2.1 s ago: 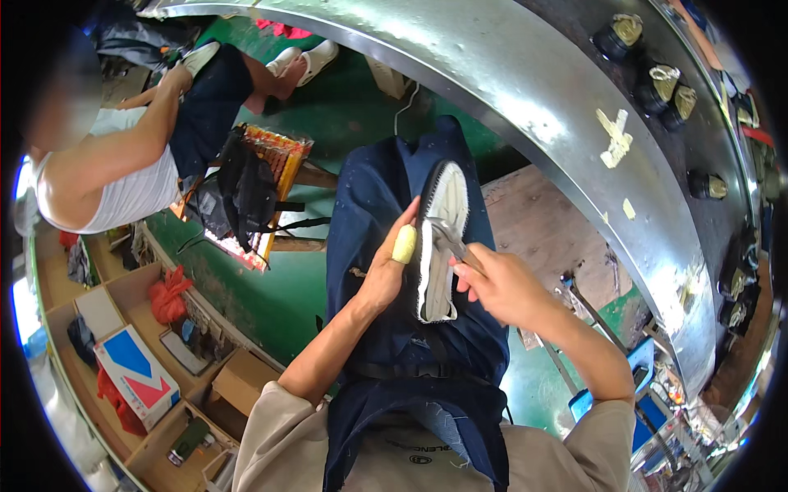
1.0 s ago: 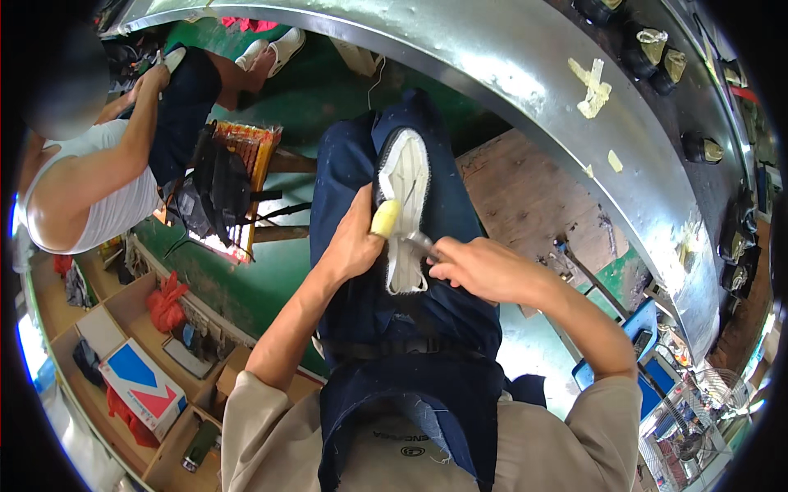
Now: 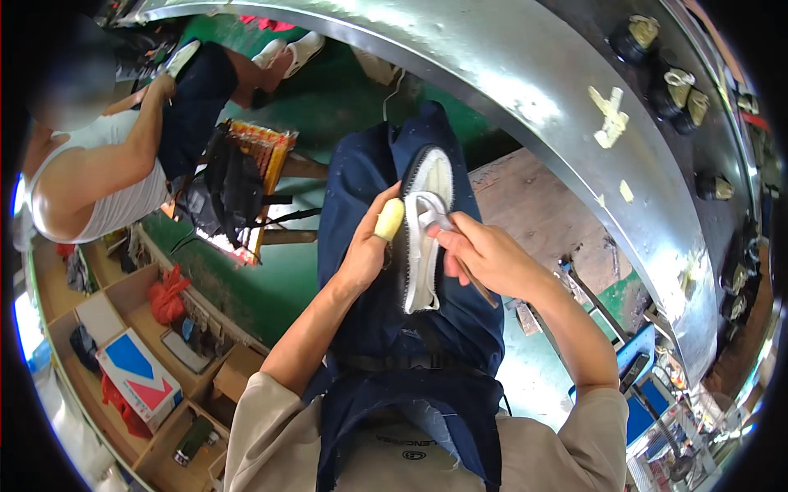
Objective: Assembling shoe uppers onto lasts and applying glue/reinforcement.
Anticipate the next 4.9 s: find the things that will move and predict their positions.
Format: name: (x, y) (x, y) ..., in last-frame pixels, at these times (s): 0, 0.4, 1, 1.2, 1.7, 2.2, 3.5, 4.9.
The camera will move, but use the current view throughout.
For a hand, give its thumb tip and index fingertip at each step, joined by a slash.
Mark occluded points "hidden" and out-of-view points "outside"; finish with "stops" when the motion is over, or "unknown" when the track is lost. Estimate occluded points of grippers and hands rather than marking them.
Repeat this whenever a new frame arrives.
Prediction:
metal lasting pliers: (443, 228) (456, 267) (463, 196) (440, 186) (526, 241) (578, 123) stops
black shoe on last: (426, 229) (442, 235) (439, 237) (416, 228) (446, 249) (428, 239) (413, 229) outside
left hand: (395, 220)/(407, 184) (418, 227)/(420, 199) (450, 241)/(431, 195) (421, 237)/(397, 189) (414, 248)/(414, 228) (395, 265)/(413, 230) (349, 223)/(410, 230) (376, 170)/(372, 143)
right hand: (448, 233)/(445, 244) (447, 248)/(436, 271) (447, 229)/(467, 223) (425, 220)/(440, 212) (507, 275)/(500, 285) (549, 173)/(558, 139) (367, 348)/(374, 314) outside

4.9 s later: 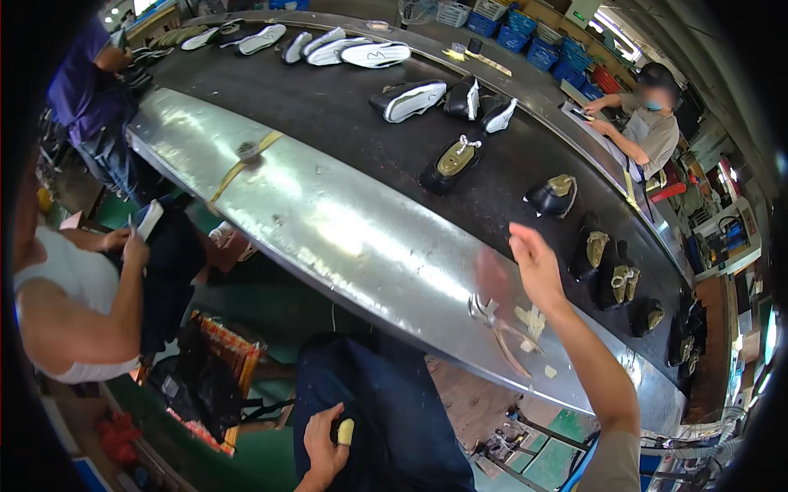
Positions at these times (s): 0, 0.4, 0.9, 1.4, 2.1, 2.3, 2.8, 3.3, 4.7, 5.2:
metal lasting pliers: (499, 330) (499, 330) (499, 330) (504, 364) (510, 415) (408, 486) (446, 447) (458, 415) (433, 453) (420, 444)
black shoe on last: (497, 114) (468, 110) (575, 162) outside (388, 486) (388, 481) (372, 487) outside (442, 485) (432, 485)
left hand: (345, 426)/(340, 407) (329, 397)/(325, 382) (339, 451)/(336, 433) (354, 486)/(377, 469) (357, 460)/(364, 448) (372, 461)/(364, 455) (352, 458)/(365, 447) (330, 438)/(345, 412) (414, 452)/(410, 428) (407, 445)/(411, 422)
right hand: (513, 241)/(513, 230) (454, 110)/(466, 132) (618, 207)/(606, 203) (472, 412)/(477, 388) (464, 475)/(454, 467) outside outside (446, 451)/(434, 446) (453, 469)/(431, 474) (433, 475)/(437, 469)

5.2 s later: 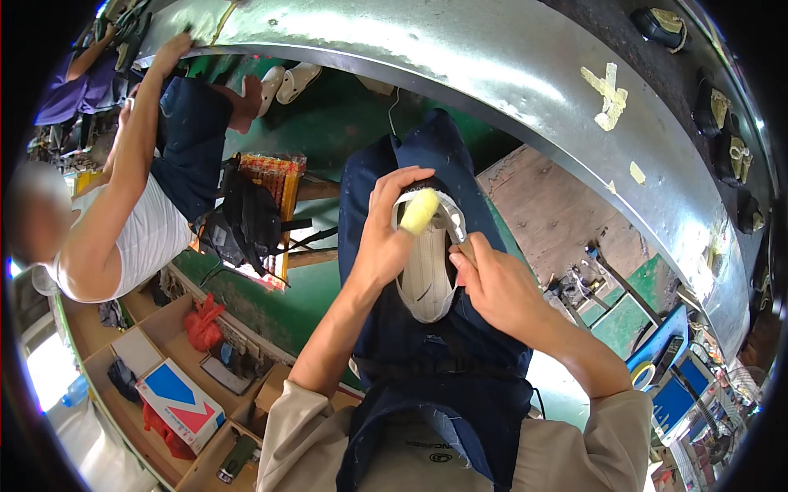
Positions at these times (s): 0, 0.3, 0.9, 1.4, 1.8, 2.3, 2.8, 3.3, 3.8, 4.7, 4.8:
metal lasting pliers: (459, 234) (473, 203) (410, 303) (403, 294) (427, 319) (459, 336) (407, 287) (412, 224) (392, 208) (470, 232) (465, 228)
black shoe on last: (426, 252) (422, 251) (411, 271) (406, 250) (417, 260) (438, 274) (412, 251) (416, 243) (392, 235) (397, 304) (396, 308)
left hand: (421, 210)/(424, 173) (408, 210)/(413, 173) (401, 247)/(389, 197) (367, 268)/(403, 262) (402, 287)/(420, 285) (420, 328)/(407, 296) (401, 302)/(370, 258) (383, 231)/(382, 201) (374, 220)/(352, 180) (367, 354)/(354, 299) (374, 372)/(341, 325)
right hand: (455, 261)/(465, 257) (459, 235)/(463, 231) (441, 304)/(441, 302) (411, 311)/(429, 305) (430, 344)/(445, 335) (463, 359)/(482, 354) (416, 293)/(434, 284) (418, 242)/(444, 238) (399, 231)/(412, 217) (461, 237)/(460, 247) (458, 234)/(457, 245)

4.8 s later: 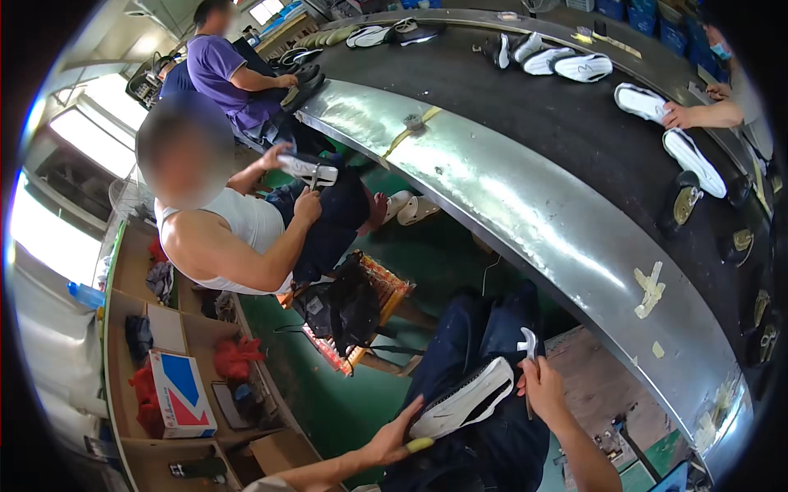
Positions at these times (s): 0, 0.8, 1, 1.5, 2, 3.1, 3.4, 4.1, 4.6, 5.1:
metal lasting pliers: (529, 359) (543, 370) (520, 390) (506, 383) (500, 381) (487, 423) (507, 401) (497, 368) (527, 358) (542, 374)
black shoe on last: (465, 400) (492, 384) (496, 391) (493, 377) (496, 368) (493, 369) (492, 368) (491, 366) (489, 368) (476, 367)
left hand: (429, 439)/(421, 399) (491, 341)/(501, 330) (483, 345)/(503, 358) (472, 356)/(480, 342) (485, 353)/(486, 332) (489, 382)/(479, 344) (493, 399)/(473, 341) (488, 342)/(495, 336) (487, 346)/(485, 330) (444, 333)/(484, 342)
right hand: (525, 361)/(520, 370) (528, 385)/(528, 381) (516, 401)/(523, 408) (501, 391)/(506, 392) (501, 382)/(513, 381) (496, 427)/(510, 423) (510, 407)/(523, 404) (501, 365)/(500, 377) (519, 364)/(517, 368) (529, 375)/(520, 375)

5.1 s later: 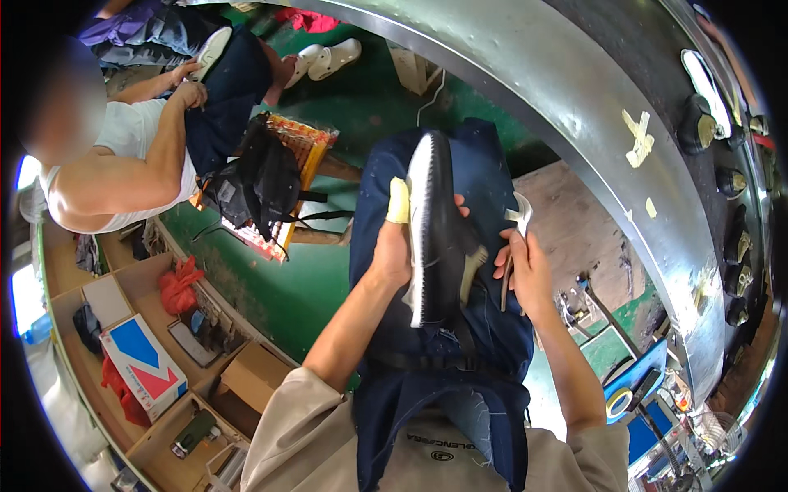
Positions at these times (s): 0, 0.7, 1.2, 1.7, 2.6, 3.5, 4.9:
metal lasting pliers: (517, 234) (638, 160) (638, 160) (638, 160) (638, 160) (638, 160) (511, 205)
black shoe on last: (437, 230) (439, 241) (549, 154) (665, 50) stops
black shoe on last: (707, 90) (707, 90) (707, 90) (707, 90) (709, 81) (451, 240) (455, 221)
left hand: (392, 186)/(450, 193) (415, 204)/(448, 218) (483, 191)/(493, 126) (418, 179)/(420, 161) (433, 142)/(425, 145) (397, 203)/(444, 192) (446, 197)/(443, 156)
right hand: (515, 236)/(500, 236) (584, 215)/(591, 187) (557, 223)/(549, 194) (651, 66)/(645, 59) (695, 75)/(705, 61) (636, 167)/(653, 142) (511, 213)/(505, 211)

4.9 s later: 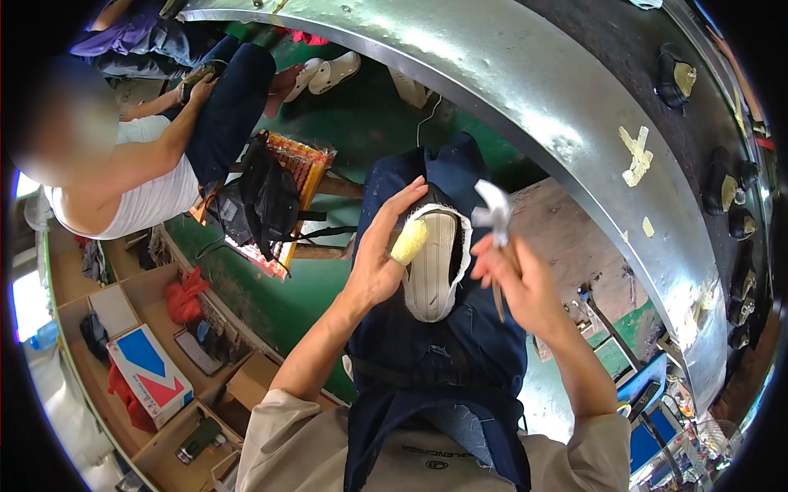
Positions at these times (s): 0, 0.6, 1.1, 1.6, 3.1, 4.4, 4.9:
metal lasting pliers: (496, 228) (447, 243) (448, 198) (461, 228) (426, 292) (439, 272) (446, 217)
left hand: (423, 232)/(420, 188) (413, 229)/(415, 190) (421, 203)/(427, 168) (410, 232)/(399, 192) (383, 266)/(420, 260) (414, 302)/(390, 249) (409, 235)/(414, 204)
right hand: (488, 247)/(484, 242) (445, 268)/(456, 260) (454, 223)/(463, 219) (455, 244)/(469, 249) (425, 309)/(440, 306) (430, 296)/(446, 288) (446, 234)/(461, 224)

